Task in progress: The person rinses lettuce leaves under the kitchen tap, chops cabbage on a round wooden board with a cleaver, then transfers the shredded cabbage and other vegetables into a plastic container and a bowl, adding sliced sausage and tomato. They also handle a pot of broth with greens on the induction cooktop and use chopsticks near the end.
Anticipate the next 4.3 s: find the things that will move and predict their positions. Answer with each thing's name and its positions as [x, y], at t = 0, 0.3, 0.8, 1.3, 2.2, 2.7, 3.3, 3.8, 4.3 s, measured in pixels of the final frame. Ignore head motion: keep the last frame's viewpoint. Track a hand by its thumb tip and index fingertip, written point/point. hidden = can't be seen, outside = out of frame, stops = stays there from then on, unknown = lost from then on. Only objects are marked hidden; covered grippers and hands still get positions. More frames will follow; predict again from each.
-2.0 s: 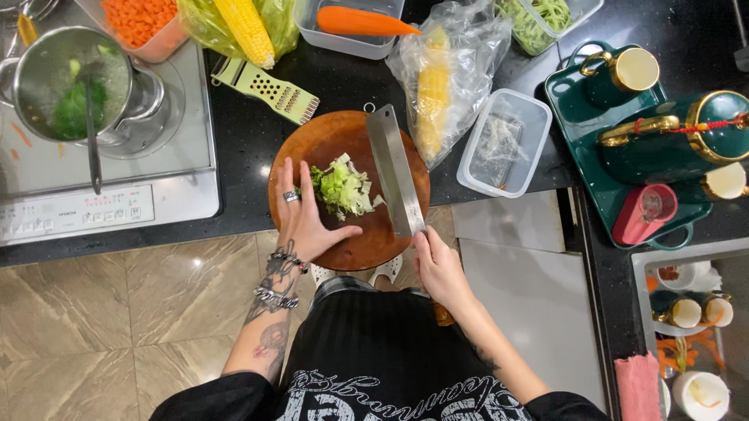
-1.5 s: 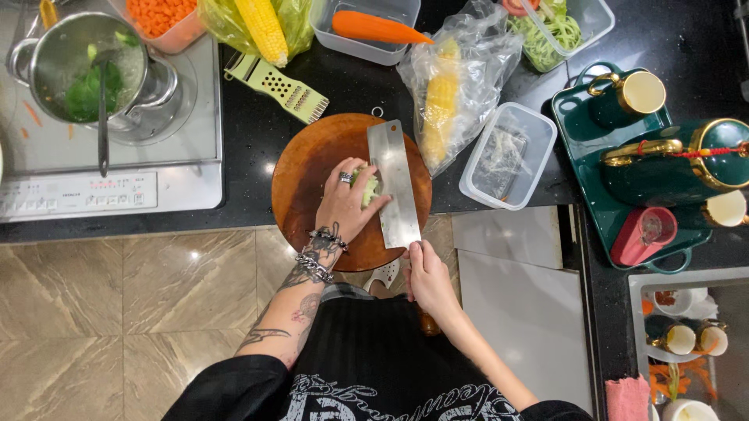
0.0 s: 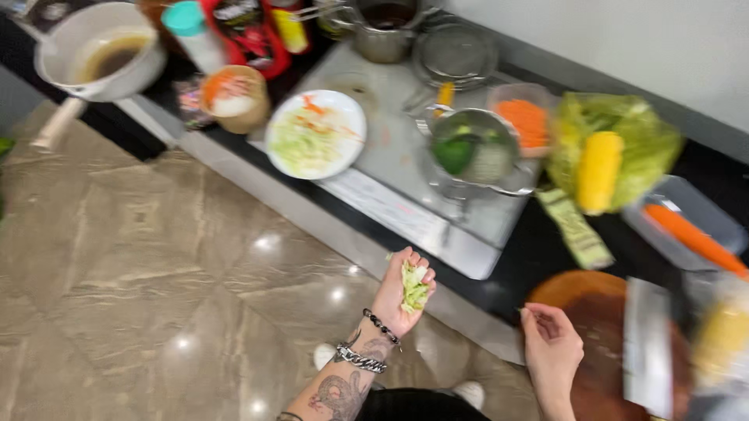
handful of chopped lettuce: [413, 287] [297, 251] [222, 114] [264, 109] [272, 111] [253, 105] [251, 121] [245, 114] [261, 118]
left hand: [408, 250]/[409, 265] [290, 218]/[293, 230] [226, 100]/[239, 108] [274, 124]/[263, 105] [284, 126]/[274, 118] [280, 121]/[254, 97] [237, 130]/[243, 103] [240, 132]/[234, 116] [264, 137]/[262, 136]
right hand: [526, 310]/[527, 305] [310, 257]/[312, 247] [227, 133]/[226, 121] [272, 122]/[269, 111] [275, 107]/[269, 102] [251, 108]/[253, 99] [272, 123]/[271, 121] [263, 116]/[253, 103] [268, 113]/[262, 110]

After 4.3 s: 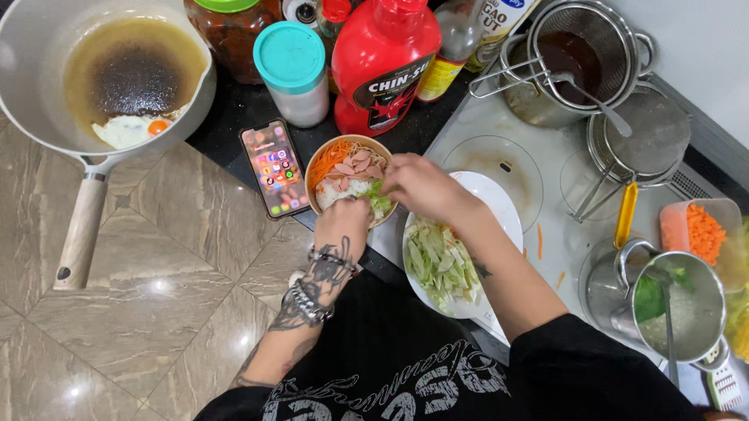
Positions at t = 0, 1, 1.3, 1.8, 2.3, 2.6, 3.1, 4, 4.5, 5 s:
left hand: [369, 213]/[364, 210] [341, 244]/[335, 221] [356, 249]/[355, 229] [361, 222]/[360, 223] [357, 202]/[366, 192] [347, 195]/[349, 183] [425, 266]/[421, 259] [705, 388]/[702, 348] outside/[713, 242] outside/[743, 218]
right hand: [392, 201]/[383, 195] [363, 236]/[364, 219] [367, 236]/[370, 215] [385, 208]/[385, 205] [380, 213]/[380, 212] [368, 213]/[371, 212] [449, 345]/[454, 334] outside outside outside

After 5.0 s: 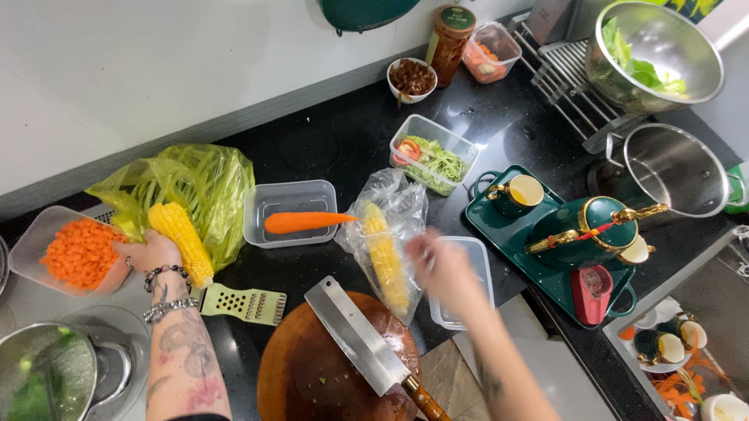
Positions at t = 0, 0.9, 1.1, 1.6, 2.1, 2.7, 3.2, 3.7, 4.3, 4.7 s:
clear plastic container with greens and tomato: [433, 154] [271, 343] outside outside outside outside outside outside outside outside
bunch of julienned cucumber: [444, 165] [293, 315] outside outside outside outside outside outside outside outside
left hand: [140, 212]/[85, 225] outside/[201, 398] outside outside outside outside outside outside outside outside
right hand: [413, 253]/[408, 247] [339, 361]/[325, 362] outside outside outside outside outside outside outside outside

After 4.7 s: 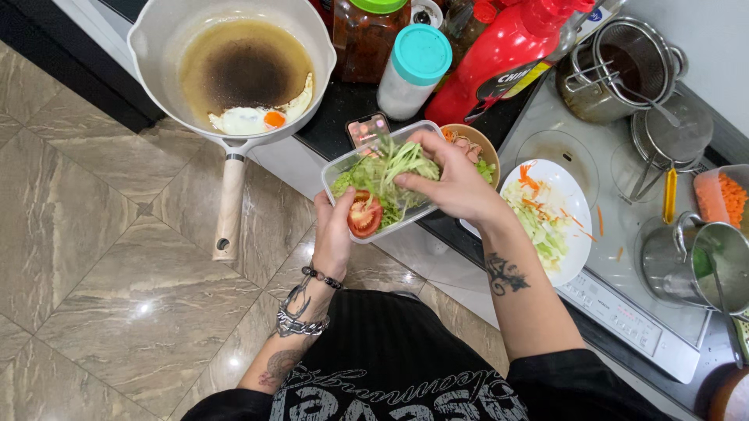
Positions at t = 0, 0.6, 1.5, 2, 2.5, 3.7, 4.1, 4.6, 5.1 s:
clear plastic container with greens and tomato: [384, 181] [382, 188] [401, 173] [395, 168] [400, 169] [362, 167] [325, 173] [323, 186] [323, 193]
bunch of julienned cucumber: [406, 166] [406, 141] [379, 138] [386, 129] [376, 133] [429, 115] [441, 170] [438, 179] [437, 179]
left hand: [347, 190]/[341, 185] [348, 191]/[339, 184] [364, 185]/[344, 163] [347, 180]/[315, 156] [358, 180]/[349, 156] [326, 184]/[325, 177] [285, 196]/[287, 196] [283, 209]/[282, 205] [284, 216]/[285, 213]
right hand: [397, 179]/[400, 151] [399, 158]/[405, 138] [376, 153]/[370, 131] [383, 141]/[379, 125] [371, 140]/[368, 125] [421, 120]/[414, 100] [439, 179]/[448, 151] [440, 197]/[453, 161] [443, 202]/[444, 176]

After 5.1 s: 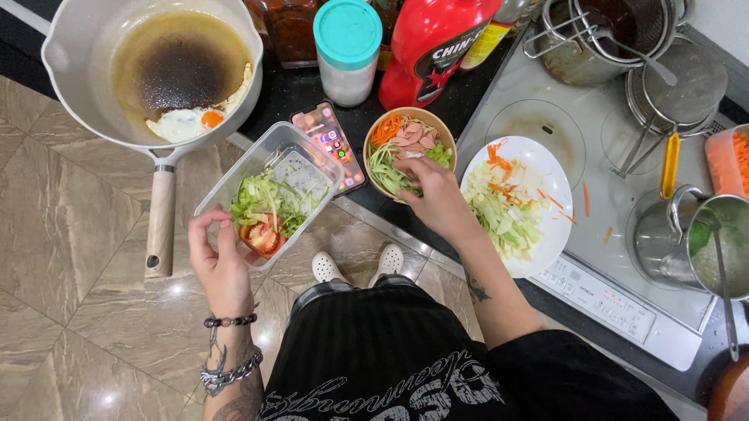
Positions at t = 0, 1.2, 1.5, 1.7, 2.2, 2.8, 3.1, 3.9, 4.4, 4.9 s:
clear plastic container with greens and tomato: [268, 195] [275, 205] [277, 206] [275, 207] [277, 209] [286, 209] [288, 209] [293, 205] [280, 219] [293, 225]
left hand: [227, 224]/[227, 220] [232, 231]/[231, 226] [235, 232]/[234, 227] [234, 233]/[234, 227] [235, 236]/[236, 232] [245, 233]/[245, 230] [246, 234]/[246, 231] [250, 230]/[252, 226] [238, 246]/[240, 241] [247, 251]/[249, 243]
right hand: [399, 194]/[397, 165] [394, 198]/[395, 190] [397, 190]/[396, 190] [397, 183]/[403, 176] [384, 172]/[390, 166] [386, 168]/[390, 160] [399, 160]/[402, 154] [347, 173]/[338, 154] [399, 190]/[398, 183] [405, 177]/[401, 167]

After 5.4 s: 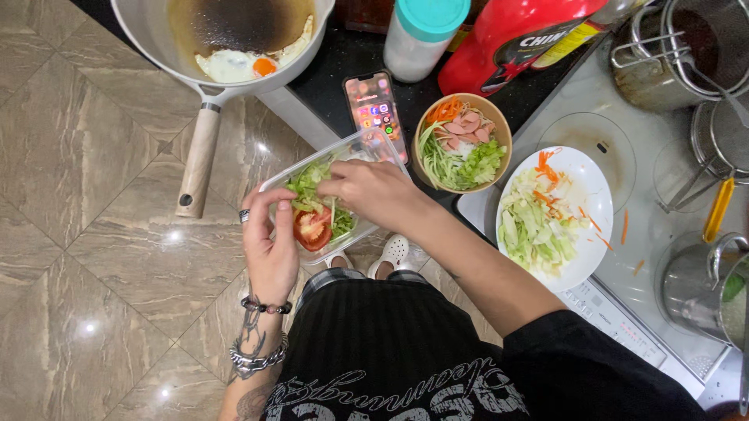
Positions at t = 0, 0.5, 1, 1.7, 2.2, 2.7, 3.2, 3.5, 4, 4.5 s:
clear plastic container with greens and tomato: [328, 196] [326, 193] [337, 192] [335, 187] [315, 179] stops
bunch of julienned cucumber: [438, 159] [438, 159] [438, 159] [438, 159] [438, 159] [444, 149] [441, 146] [452, 141] [448, 144] [440, 141]
left hand: [286, 204]/[294, 199] [276, 203]/[284, 197] [293, 193]/[303, 187] [290, 191]/[299, 186] [266, 191]/[275, 184] [264, 190]/[272, 182] [265, 187]/[272, 181] [262, 185]/[268, 179] [263, 185]/[271, 180] [263, 178]/[271, 174]
right hand: [341, 204]/[330, 197] [370, 180]/[365, 166] [366, 193]/[360, 186] [365, 189]/[372, 177] [472, 142]/[486, 131] [441, 162]/[445, 152] [422, 157]/[422, 133] [437, 175]/[440, 162] [434, 178]/[436, 173] [428, 176]/[428, 172]

